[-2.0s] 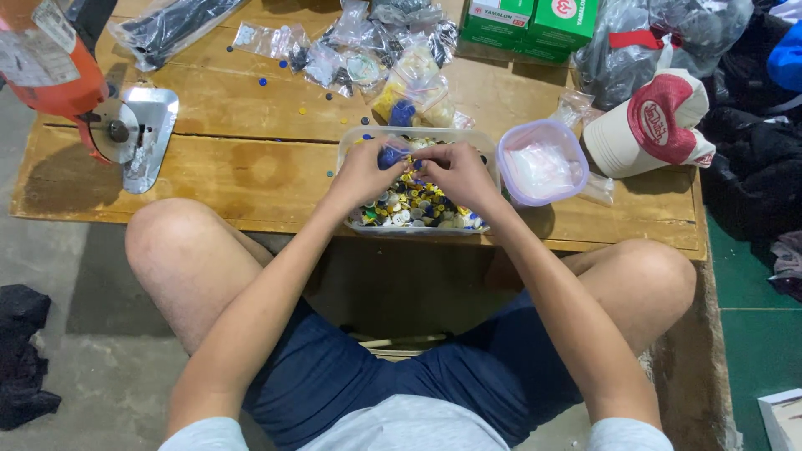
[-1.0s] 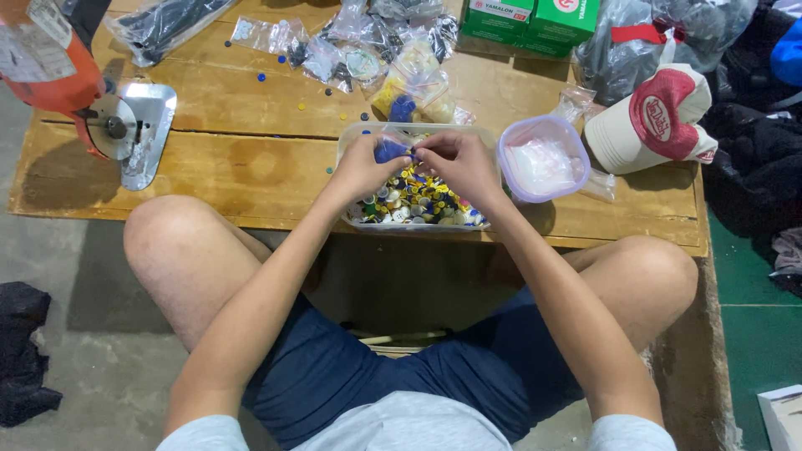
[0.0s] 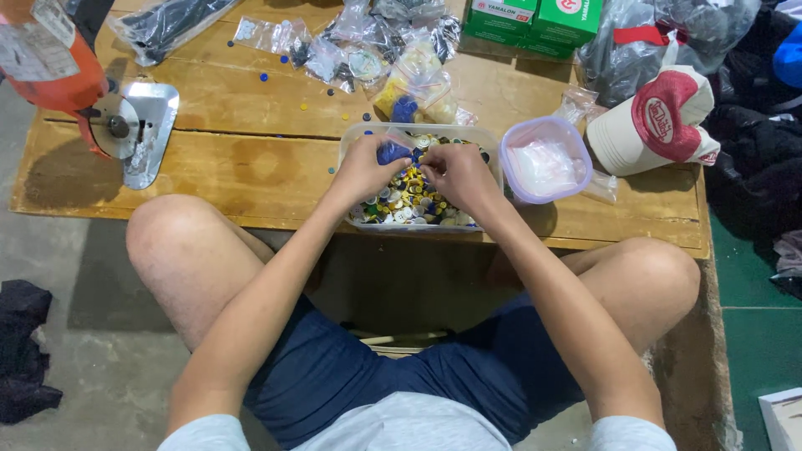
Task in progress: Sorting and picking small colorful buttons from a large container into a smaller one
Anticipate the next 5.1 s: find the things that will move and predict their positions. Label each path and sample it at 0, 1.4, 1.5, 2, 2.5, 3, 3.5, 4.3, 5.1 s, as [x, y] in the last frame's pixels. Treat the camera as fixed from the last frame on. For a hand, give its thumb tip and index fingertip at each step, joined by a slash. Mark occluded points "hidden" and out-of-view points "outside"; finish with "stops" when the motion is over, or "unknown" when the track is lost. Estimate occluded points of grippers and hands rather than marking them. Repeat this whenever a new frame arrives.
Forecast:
small clear bag of blue buttons: [393, 153] [392, 148] [390, 148] [394, 148] [393, 147] [403, 161] [375, 133] [390, 160] [399, 176]
left hand: [412, 160]/[406, 148] [409, 151]/[405, 142] [408, 146]/[405, 135] [409, 151]/[414, 136] [414, 149]/[413, 137] [420, 166]/[415, 161] [392, 113]/[397, 144] [401, 166]/[395, 160] [400, 188]/[407, 173]
right hand: [425, 167]/[422, 167] [418, 162]/[415, 148] [419, 163]/[418, 141] [427, 151]/[421, 139] [422, 143]/[417, 136] [414, 151]/[408, 143] [423, 167]/[419, 155] [413, 177]/[405, 171] [421, 208]/[420, 201]

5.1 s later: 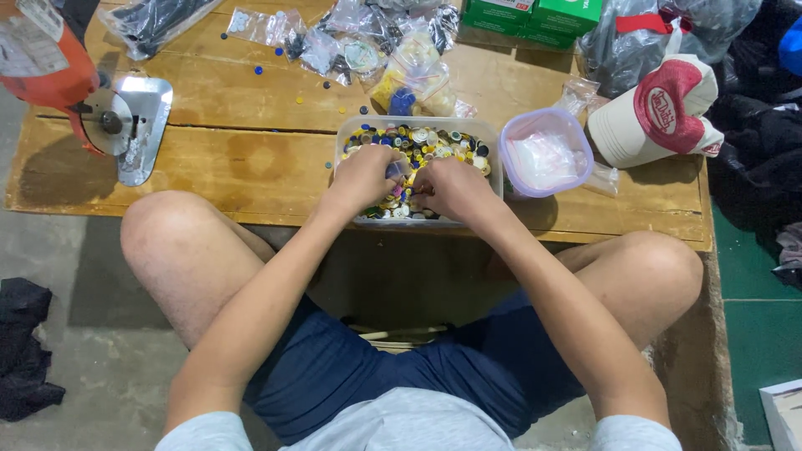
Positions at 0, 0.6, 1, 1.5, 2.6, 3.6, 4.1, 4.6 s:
small clear bag of blue buttons: [396, 169] [391, 155] [385, 146] [391, 143] [387, 138] [387, 139] [381, 141] [380, 142]
blue button: hidden hidden [415, 158] [419, 145] [416, 138] [417, 136] stops
left hand: [398, 181]/[405, 166] [407, 167]/[411, 159] [409, 157]/[415, 147] [411, 143]/[415, 131] [411, 133]/[414, 123] [409, 137]/[412, 114] [416, 132]/[411, 124] [420, 134]/[411, 125]
right hand: [419, 202]/[417, 195] [420, 167]/[414, 165] [419, 157]/[414, 152] [421, 146]/[418, 137] [414, 141]/[415, 136] [412, 140]/[415, 132] [417, 133]/[419, 125] [419, 136]/[420, 128]

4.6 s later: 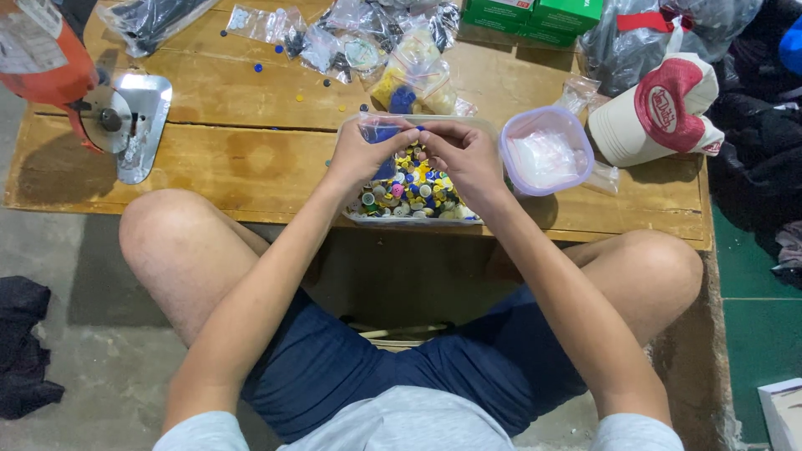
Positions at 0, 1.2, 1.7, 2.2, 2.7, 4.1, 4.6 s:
small clear bag of blue buttons: [381, 140] [400, 153] [406, 142] [382, 137] [395, 174] stops
left hand: [421, 132]/[412, 123] [423, 163]/[418, 144] [424, 159]/[425, 142] [406, 140]/[396, 132] [394, 191]/[399, 172] stops
right hand: [420, 135]/[421, 126] [411, 147]/[401, 141] [428, 124]/[424, 118] [413, 187]/[408, 177] [421, 177]/[417, 173] [427, 186]/[415, 175] [420, 188]/[412, 181]

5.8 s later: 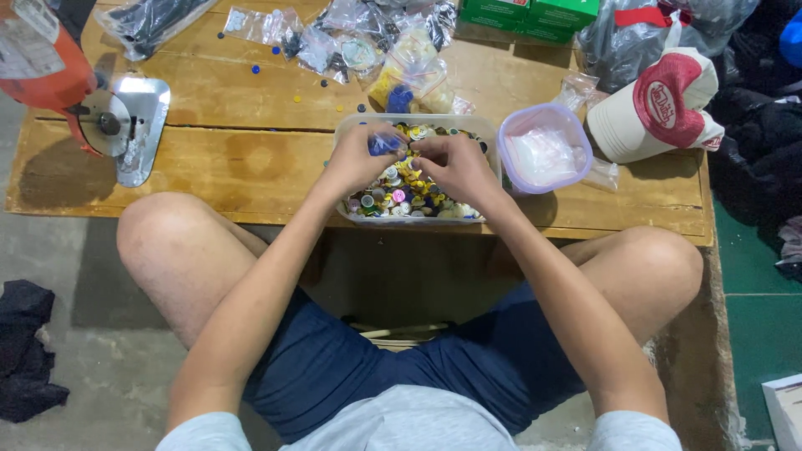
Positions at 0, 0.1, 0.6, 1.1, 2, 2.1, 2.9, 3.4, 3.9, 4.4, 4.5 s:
small clear bag of blue buttons: [385, 144] [384, 141] [384, 137] [398, 154] [374, 137] [378, 138] [385, 130] [387, 141] [396, 153] stops
left hand: [402, 150]/[408, 133] [404, 150]/[408, 132] [414, 137]/[407, 124] [409, 164]/[415, 145] [390, 99]/[389, 132] [399, 108]/[394, 133] [394, 108]/[399, 115] [397, 143]/[393, 131] [401, 163]/[400, 149] [393, 162]/[396, 150] [392, 167]/[397, 154]
right hand: [420, 161]/[412, 146] [417, 159]/[410, 143] [413, 151]/[409, 139] [416, 147]/[401, 135] [454, 167]/[456, 159] [452, 172]/[454, 167] [436, 168]/[425, 157] [422, 171]/[419, 160] [425, 175]/[426, 170] stops

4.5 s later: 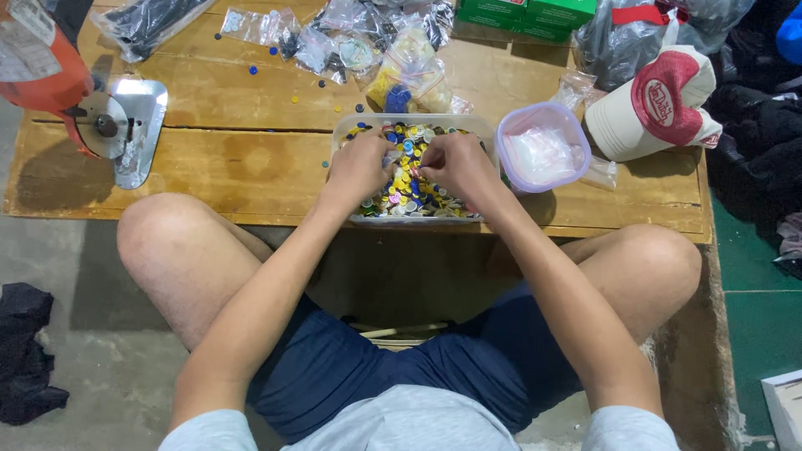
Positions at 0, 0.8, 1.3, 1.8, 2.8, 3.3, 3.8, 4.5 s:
small clear bag of blue buttons: [392, 158] [403, 172] [409, 184] [403, 177] [385, 150] [376, 137] [388, 151] [393, 153]
left hand: [390, 167]/[395, 155] [410, 184]/[417, 172] [409, 192]/[420, 182] [409, 186]/[417, 174] [411, 164]/[406, 160] [406, 140]/[408, 135] [407, 157]/[408, 151] [418, 170]/[411, 149]
right hand: [423, 172]/[422, 165] [432, 184]/[428, 181] [430, 193]/[426, 189] [428, 185]/[422, 177] [409, 170]/[407, 161] [416, 143]/[415, 136] [422, 138]/[422, 127] [412, 150]/[399, 137]

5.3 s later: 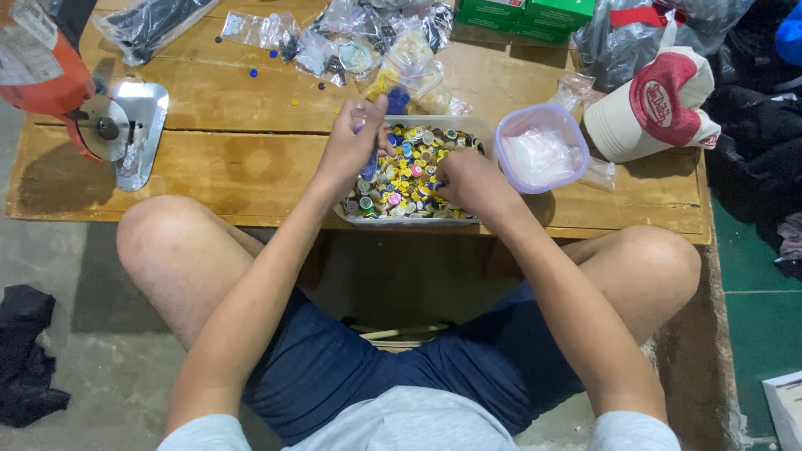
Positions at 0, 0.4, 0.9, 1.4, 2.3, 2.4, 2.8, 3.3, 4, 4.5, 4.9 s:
small clear bag of blue buttons: [366, 138] [386, 147] [401, 150] [403, 147] [392, 67] [375, 66] [374, 98] stops
small empty clear bag: hidden hidden hidden hidden hidden hidden hidden hidden hidden [513, 136] [509, 89]
left hand: [384, 97]/[381, 113] [404, 138]/[391, 121] [416, 164]/[412, 138] [418, 160]/[413, 133] [416, 170]/[399, 160] [414, 181]/[392, 170] [417, 199]/[407, 172] [418, 193]/[409, 170] [417, 179]/[410, 164] [418, 182]/[412, 167] [429, 169]/[426, 145]
right hand: [442, 193]/[441, 184] [441, 192]/[440, 190] [434, 140]/[427, 131] [434, 138]/[428, 128] [403, 47]/[405, 50] [387, 54]/[385, 51] [399, 84]/[399, 73] [506, 169]/[515, 166] [544, 132]/[545, 133] [514, 149]/[523, 151] [505, 97]/[502, 105]

